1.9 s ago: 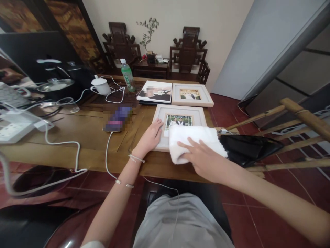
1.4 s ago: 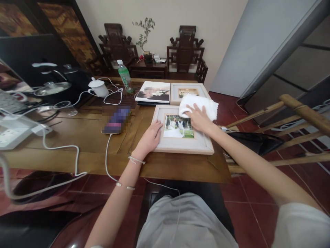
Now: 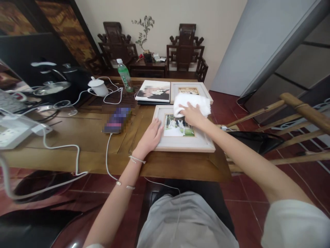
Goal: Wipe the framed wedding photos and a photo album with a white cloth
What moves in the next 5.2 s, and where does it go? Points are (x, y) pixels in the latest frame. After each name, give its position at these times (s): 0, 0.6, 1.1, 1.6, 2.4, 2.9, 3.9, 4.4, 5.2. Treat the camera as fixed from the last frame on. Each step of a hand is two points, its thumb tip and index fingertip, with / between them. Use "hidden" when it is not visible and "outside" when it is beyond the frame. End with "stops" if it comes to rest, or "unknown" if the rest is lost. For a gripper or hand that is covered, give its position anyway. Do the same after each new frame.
white cloth: (192, 105) (198, 136) (199, 116) (182, 134) (181, 131) (201, 131) (179, 117) (188, 119) (195, 113)
right hand: (188, 116)/(177, 113) (197, 150)/(180, 149) (194, 131)/(183, 127) (177, 150)/(165, 147) (175, 145)/(164, 144) (193, 143)/(183, 142) (174, 130)/(165, 128) (183, 131)/(173, 128) (191, 125)/(181, 123)

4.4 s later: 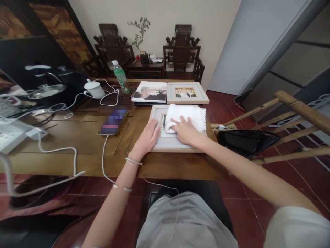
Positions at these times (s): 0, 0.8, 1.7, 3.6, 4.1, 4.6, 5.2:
white cloth: (186, 118) (192, 113) (191, 104) (210, 129) stops
framed wedding photo with green garden: (177, 127) (177, 127) (176, 127) (197, 89) (213, 88) (221, 82) (227, 75)
framed wedding photo with golden backdrop: (186, 93) (186, 93) (186, 93) hidden (177, 89) (180, 87) (173, 98)
left hand: (159, 127)/(159, 121) (159, 127)/(158, 120) (152, 129)/(151, 120) (159, 86)/(160, 84) (176, 98)/(172, 101) (178, 92)/(176, 92) (140, 115)/(138, 108)
right hand: (181, 131)/(171, 128) (188, 124)/(178, 123) (185, 117)/(174, 110) (224, 106)/(226, 102) (242, 104)/(245, 100) (253, 101)/(256, 94) (257, 95)/(258, 88)

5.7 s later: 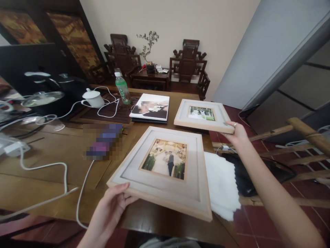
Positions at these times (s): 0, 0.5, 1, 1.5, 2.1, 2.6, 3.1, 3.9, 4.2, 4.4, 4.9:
white cloth: (219, 185) (219, 185) (219, 185) (219, 185) (224, 187) (278, 218) (215, 144) (204, 161) (207, 153) (209, 160) (196, 134)
framed wedding photo with green garden: (202, 114) (192, 112) stops
framed wedding photo with golden backdrop: (165, 159) (165, 156) (166, 157) (159, 154) (155, 159) (160, 162) (172, 158) (175, 161) stops
left hand: (130, 185)/(127, 177) (134, 183)/(133, 180) (132, 183)/(131, 173) (123, 181)/(119, 180) (126, 176)/(122, 173) (132, 174)/(130, 170) (147, 171)/(146, 166) (154, 149)/(158, 141) (158, 145)/(161, 138) (159, 143)/(162, 138) (159, 148)/(161, 139)
right hand: (225, 123)/(225, 118) (211, 119)/(212, 116) (211, 120)/(212, 116) (208, 203)/(202, 204) (211, 193)/(204, 192) (281, 195)/(279, 195) (222, 165)/(209, 159) (211, 173)/(193, 158) (211, 163)/(193, 150) (214, 171)/(195, 158) (198, 145)/(181, 136)

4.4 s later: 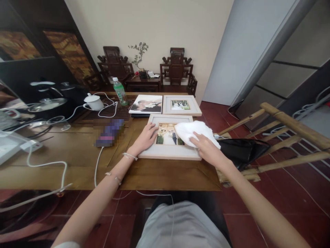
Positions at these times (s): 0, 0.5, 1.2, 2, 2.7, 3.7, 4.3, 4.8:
white cloth: (196, 134) (185, 119) (169, 118) (200, 118) (183, 113) (198, 148) (190, 126) (189, 133)
left hand: (157, 133)/(159, 129) (157, 136)/(158, 130) (151, 136)/(161, 131) (150, 139)/(160, 133) (148, 137)/(157, 130) (154, 137)/(157, 130) stops
right hand: (203, 148)/(187, 140) (189, 130)/(175, 125) (168, 127)/(157, 125) (202, 132)/(188, 127) (186, 127)/(173, 123) (200, 160)/(183, 156) (189, 137)/(178, 134) (189, 144)/(174, 138)

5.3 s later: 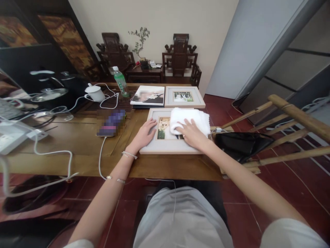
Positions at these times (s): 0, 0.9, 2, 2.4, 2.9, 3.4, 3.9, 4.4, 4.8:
white cloth: (190, 122) (195, 126) (193, 139) (191, 113) (193, 136) (190, 110) (192, 140) (191, 111) (189, 138)
right hand: (187, 133)/(175, 129) (190, 138)/(180, 134) (190, 151)/(174, 148) (191, 125)/(177, 117) (194, 149)/(174, 145) (188, 123)/(176, 116) (193, 155)/(173, 150) (188, 124)/(177, 118) (189, 152)/(170, 149)

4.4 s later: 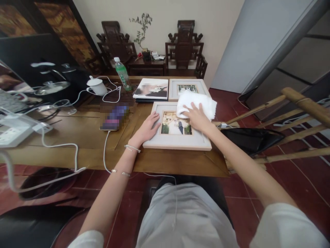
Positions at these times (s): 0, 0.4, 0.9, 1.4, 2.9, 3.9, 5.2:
white cloth: (196, 105) (194, 134) (196, 107) (173, 125) (199, 131) (210, 131) (207, 131)
left hand: (160, 123)/(162, 116) (161, 123)/(163, 116) (160, 122)/(162, 116) (155, 113)/(159, 109) (159, 122)/(162, 116) stops
right hand: (194, 119)/(181, 113) (194, 148)/(175, 144) (193, 120)/(180, 115) (171, 139)/(157, 139) (196, 144)/(182, 143) (208, 146)/(192, 145) (205, 144)/(187, 139)

